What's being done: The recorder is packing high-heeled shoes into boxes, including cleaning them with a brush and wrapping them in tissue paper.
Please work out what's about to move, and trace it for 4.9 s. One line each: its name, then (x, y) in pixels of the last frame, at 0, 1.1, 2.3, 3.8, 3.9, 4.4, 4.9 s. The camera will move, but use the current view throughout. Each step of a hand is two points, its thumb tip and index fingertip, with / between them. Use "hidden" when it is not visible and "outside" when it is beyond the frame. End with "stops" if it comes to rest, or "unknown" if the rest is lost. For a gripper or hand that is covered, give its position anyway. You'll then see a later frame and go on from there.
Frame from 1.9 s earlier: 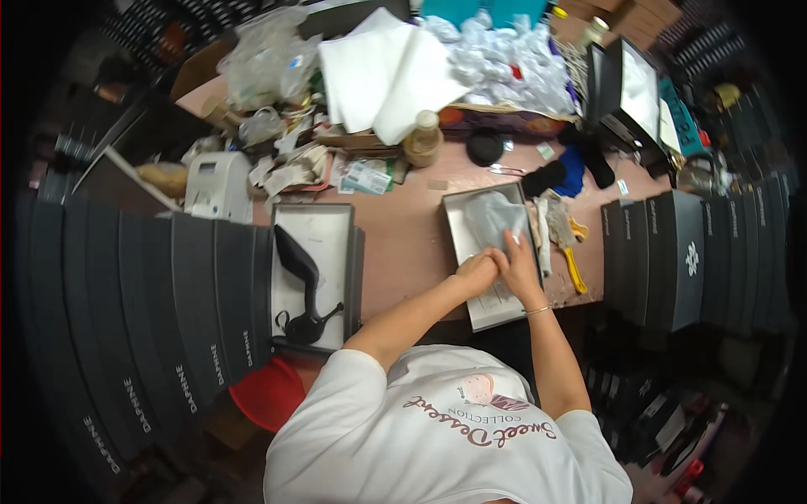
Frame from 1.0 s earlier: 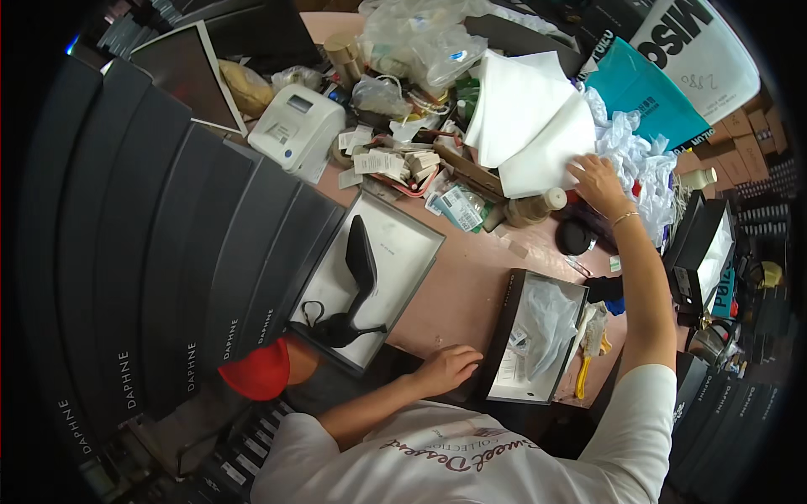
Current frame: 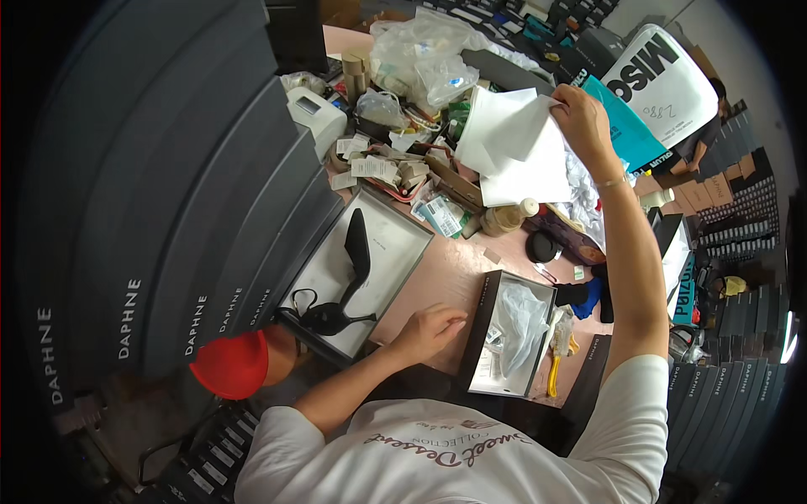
black ankle-strap high heel: (354, 276) (354, 276) (500, 382) (477, 379) (481, 378) (490, 378) (501, 346)
white tissue shoe bag: (520, 134) (381, 390) (431, 377) (503, 315) (503, 314) (491, 317) (519, 351)
left hand: (460, 325)/(463, 313) (370, 403)/(371, 378) (447, 375)/(459, 338) (495, 348)/(501, 341) (499, 354)/(505, 348) (502, 356)/(512, 347) (478, 400)/(503, 405)
right hand: (554, 109)/(555, 105) (361, 363)/(367, 338) (500, 408)/(496, 382) (488, 390)/(475, 371) (499, 387)/(478, 374) (517, 392)/(491, 391) (489, 353)/(502, 332)

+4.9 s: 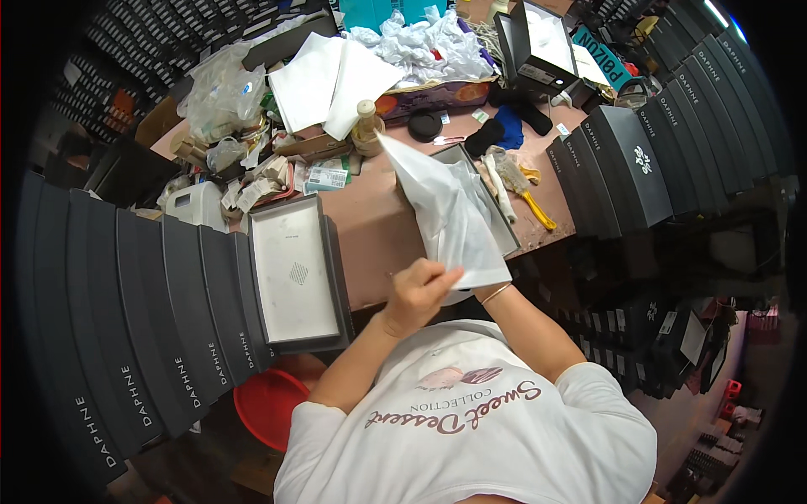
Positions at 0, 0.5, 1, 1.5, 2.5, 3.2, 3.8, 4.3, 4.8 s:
dark gray shoebox base: (470, 205) (470, 205) (470, 205) (470, 205) (453, 227) (531, 51) (753, 89) hidden hidden
dark gray shoebox lid: (294, 271) (294, 271) (294, 271) (294, 271) (453, 218) (526, 29) hidden hidden hidden
black ankle-strap high heel: (451, 227) (425, 248) (456, 208) (452, 217) hidden hidden hidden hidden hidden
white tissue shoe bag: (448, 217) (423, 250) (452, 214) (449, 222) hidden hidden hidden hidden hidden
left hand: (445, 286)/(463, 271) (414, 319)/(394, 276) (446, 282)/(427, 254) (385, 267)/(371, 242) (437, 264)/(425, 248) (479, 97)/(510, 86) unknown
right hand: (438, 241)/(432, 216) (413, 260)/(408, 239) (469, 237)/(450, 221) (459, 250)/(451, 237) (474, 225)/(483, 210) (613, 198)/(664, 131) unknown

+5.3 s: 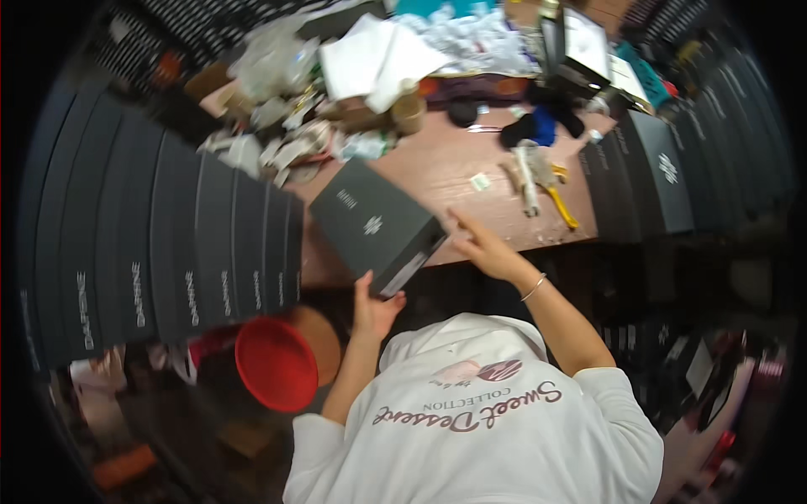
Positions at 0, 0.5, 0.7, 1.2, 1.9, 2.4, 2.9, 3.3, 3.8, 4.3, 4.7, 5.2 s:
dark gray shoebox base: (382, 236) (421, 225) (444, 217) (454, 198) stops
dark gray shoebox lid: (371, 222) (410, 202) (446, 207) (415, 187) (354, 221) stops
black pointed pump: hidden hidden hidden (468, 185) (478, 184) (438, 248) (429, 257) (427, 249) (439, 262) (427, 265) (342, 220) (342, 220)
black pointed pump: hidden hidden hidden (431, 160) (431, 160) (431, 160) (431, 160) (431, 160) (431, 160) (431, 160) (451, 194) (438, 204)
white tissue stuffing ball: hidden hidden hidden hidden hidden (473, 188) (466, 203) (434, 244) (430, 246) (421, 243) hidden hidden
left hand: (363, 273)/(381, 271) (391, 251)/(414, 263) (433, 265)/(427, 255) (388, 239)/(369, 220) (400, 205)/(400, 194) (399, 224)/(445, 234) (406, 248)/(435, 264) (394, 251)/(421, 244) (413, 251)/(447, 257) (402, 250)/(435, 270) (422, 237)/(429, 239) (419, 225)/(451, 225)
right hand: (453, 246)/(449, 214) (479, 217)/(475, 195) (501, 222)/(496, 232) (449, 259)/(449, 249) (487, 176)/(478, 170) (450, 241)/(455, 222) (460, 206)/(461, 202) (433, 236)/(440, 225) (438, 264)/(436, 244) (426, 248)/(424, 199) (465, 256)/(467, 242) (448, 241)/(443, 216)

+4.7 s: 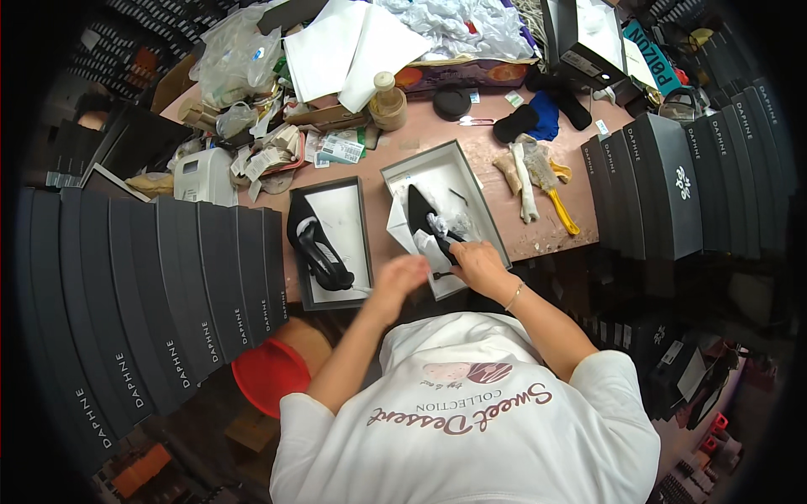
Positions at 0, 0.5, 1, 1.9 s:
black pointed pump: (438, 232) (418, 274) (341, 260) (323, 266)
crumpled tissue stuffing: (438, 226) (433, 249) hidden hidden
white tissue paper: (444, 203) (444, 203) (444, 203) (415, 197)
left hand: (409, 256)/(417, 255) (404, 248)/(441, 240) (307, 262)/(353, 254) (304, 269)/(350, 259)
right hand: (457, 270)/(459, 256) (437, 266)/(431, 237) (436, 240)/(433, 217) (438, 214)/(435, 192)

